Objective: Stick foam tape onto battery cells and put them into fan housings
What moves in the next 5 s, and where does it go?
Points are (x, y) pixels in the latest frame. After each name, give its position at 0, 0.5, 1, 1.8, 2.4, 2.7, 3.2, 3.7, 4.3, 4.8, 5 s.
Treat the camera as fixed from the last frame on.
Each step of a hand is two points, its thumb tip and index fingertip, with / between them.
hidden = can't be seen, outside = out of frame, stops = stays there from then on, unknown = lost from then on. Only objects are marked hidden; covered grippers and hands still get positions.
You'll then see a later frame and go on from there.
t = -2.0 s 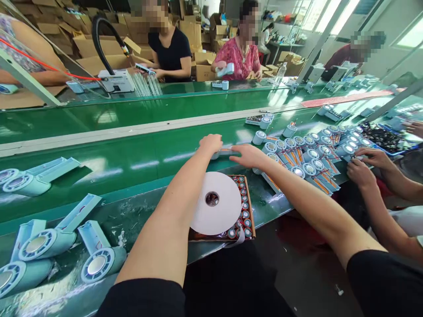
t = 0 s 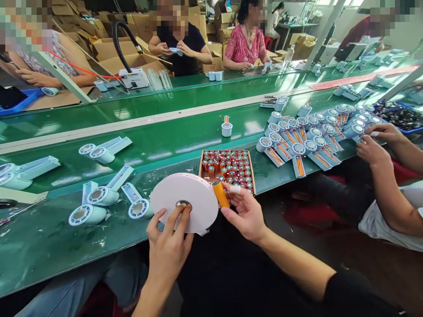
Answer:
white foam tape roll: (184, 204) (207, 213) (213, 178) (213, 178) (213, 178) (213, 178) (205, 168) (141, 219) (184, 210) (199, 204) (207, 207)
light blue fan housing: (137, 205) (137, 205) (139, 196) (198, 136) (202, 133) (201, 127) (232, 115) stops
orange battery cell: (221, 195) (253, 171) (316, 168) (220, 122) (208, 121) (202, 121) (233, 109) stops
orange battery cell: hidden hidden hidden hidden hidden hidden hidden (223, 184) (234, 181) (240, 181) (249, 183)
left hand: (186, 225)/(191, 204) (228, 233)/(216, 213) (168, 194)/(151, 189) (200, 144)/(198, 142) (202, 129)/(200, 132) (199, 126)/(194, 124) (208, 198)/(207, 169) (171, 232)/(149, 217) (180, 232)/(184, 215) (203, 225)/(209, 206) (221, 227)/(216, 207)
right hand: (221, 210)/(224, 190) (257, 167)/(256, 161) (308, 173)/(320, 162) (217, 131)/(217, 119) (207, 144)/(206, 141) (206, 124)/(204, 124) (240, 185)/(237, 178) (219, 196)/(220, 192) (241, 174)/(238, 161) (245, 171)/(247, 168) (245, 186)/(257, 176)

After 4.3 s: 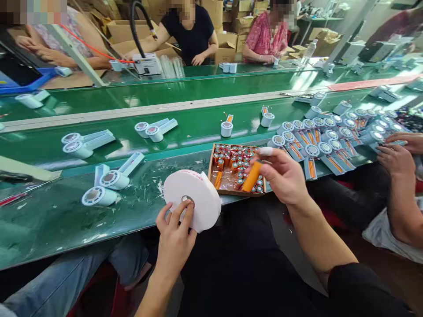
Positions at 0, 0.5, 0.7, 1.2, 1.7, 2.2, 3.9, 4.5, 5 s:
white foam tape roll: (192, 201) (206, 196) (214, 200) (237, 173) (229, 182) (222, 171) (222, 171) (219, 165) (171, 187)
light blue fan housing: (159, 131) (159, 131) (159, 131) (159, 131) (159, 131) (176, 122) (216, 121) (228, 119) (228, 119)
orange battery cell: (252, 176) (259, 175) (265, 178) (305, 150) (369, 103) (311, 153) hidden (238, 119) (238, 119)
left hand: (188, 221)/(194, 205) (211, 217)/(219, 199) (228, 220)/(226, 201) (236, 196)/(244, 173) (236, 203)/(240, 178) (183, 128)/(180, 124) (220, 122)/(216, 121) (226, 189)/(225, 163) (190, 208)/(180, 196)
right hand: (260, 169)/(256, 156) (262, 167)/(262, 165) (259, 182)/(271, 174) (293, 157)/(314, 151) (355, 116)/(372, 108) (309, 161)/(320, 153) (220, 132)/(217, 130) (277, 170)/(272, 167) (219, 234)/(220, 227)

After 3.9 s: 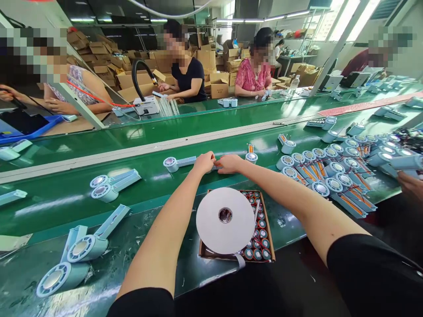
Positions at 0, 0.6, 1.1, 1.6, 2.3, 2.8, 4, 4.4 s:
white foam tape roll: (225, 218) (221, 211) (164, 247) (162, 260) (198, 260) (211, 254) (238, 216) (238, 216)
light blue fan housing: (215, 165) (225, 176) stops
light blue fan housing: (176, 163) (176, 163) (176, 163) (176, 163) (176, 163) (176, 163) (208, 168) (206, 171)
orange battery cell: hidden hidden (225, 245) (220, 251) (246, 270) (289, 254) (296, 179) (219, 168)
left hand: (219, 160)/(215, 159) (230, 259)/(227, 221) (184, 292)/(172, 275) (186, 311)/(157, 282) (193, 304)/(205, 284) (227, 293)/(229, 272) (210, 174)/(212, 170) (218, 166)/(214, 164)
right hand: (220, 171)/(217, 168) (292, 229)/(285, 221) outside (220, 251)/(219, 250) (247, 267)/(256, 255) (279, 251)/(284, 217) (296, 185)/(312, 169) (221, 172)/(217, 167)

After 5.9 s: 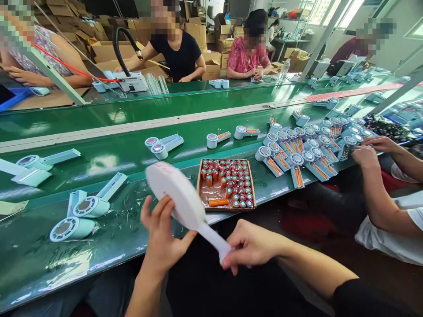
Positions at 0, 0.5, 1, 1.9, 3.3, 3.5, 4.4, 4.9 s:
white foam tape roll: (191, 190) (159, 217) (184, 218) (219, 198) (220, 178) (220, 178) (183, 196) (162, 218)
light blue fan housing: (164, 148) (164, 148) (164, 148) (164, 148) (198, 146) (198, 147) (213, 142) (213, 142)
orange battery cell: (219, 203) (214, 204) (225, 195) (309, 157) (201, 146) (203, 145) (221, 137) (221, 137)
right hand: (222, 272)/(228, 270) (214, 202)/(217, 200) (217, 210)/(223, 200) (307, 158)/(309, 153) (206, 152)/(204, 149) (203, 155)/(204, 152) (228, 254)/(232, 258) (204, 187)/(205, 179)

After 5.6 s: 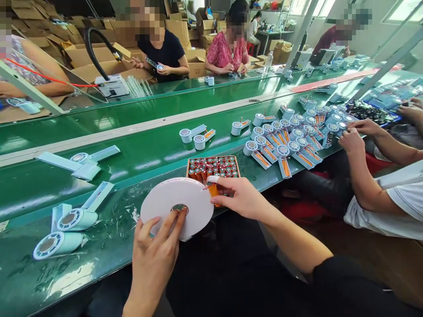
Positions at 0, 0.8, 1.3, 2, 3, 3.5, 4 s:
white foam tape roll: (177, 210) (201, 183) (202, 185) (202, 185) (202, 185) (188, 183) hidden
light blue fan housing: (190, 134) (190, 134) (195, 130) (182, 144) (186, 139) stops
orange battery cell: (213, 191) (292, 143) (264, 158) (192, 133) stops
left hand: (175, 235)/(186, 211) (206, 213)/(206, 186) (201, 137)/(199, 130) (183, 147)/(182, 147) (190, 148)/(183, 133) (197, 212)/(192, 185) unknown
right hand: (210, 200)/(203, 184) (294, 149)/(300, 142) (268, 162)/(271, 154) (194, 138)/(189, 130) (216, 135)/(212, 131) (236, 201)/(229, 187) (215, 219)/(220, 215)

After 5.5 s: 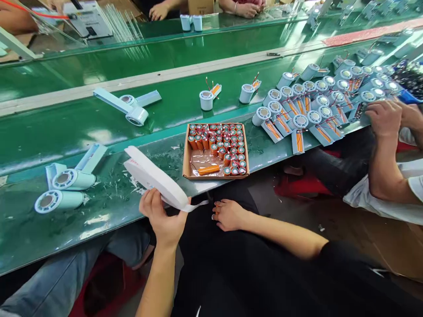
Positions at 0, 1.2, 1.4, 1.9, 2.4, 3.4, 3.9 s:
white foam tape roll: hidden (176, 185) (176, 184) (173, 185) (193, 186) (196, 190) (184, 182)
orange battery cell: hidden hidden hidden (242, 212) (255, 184) (253, 172) (255, 160)
right hand: (218, 227)/(215, 221) (224, 228)/(218, 232) (222, 227)/(216, 227) (245, 207)/(249, 204) (270, 164)/(259, 164) (250, 169)/(252, 157) (249, 169)/(261, 156)

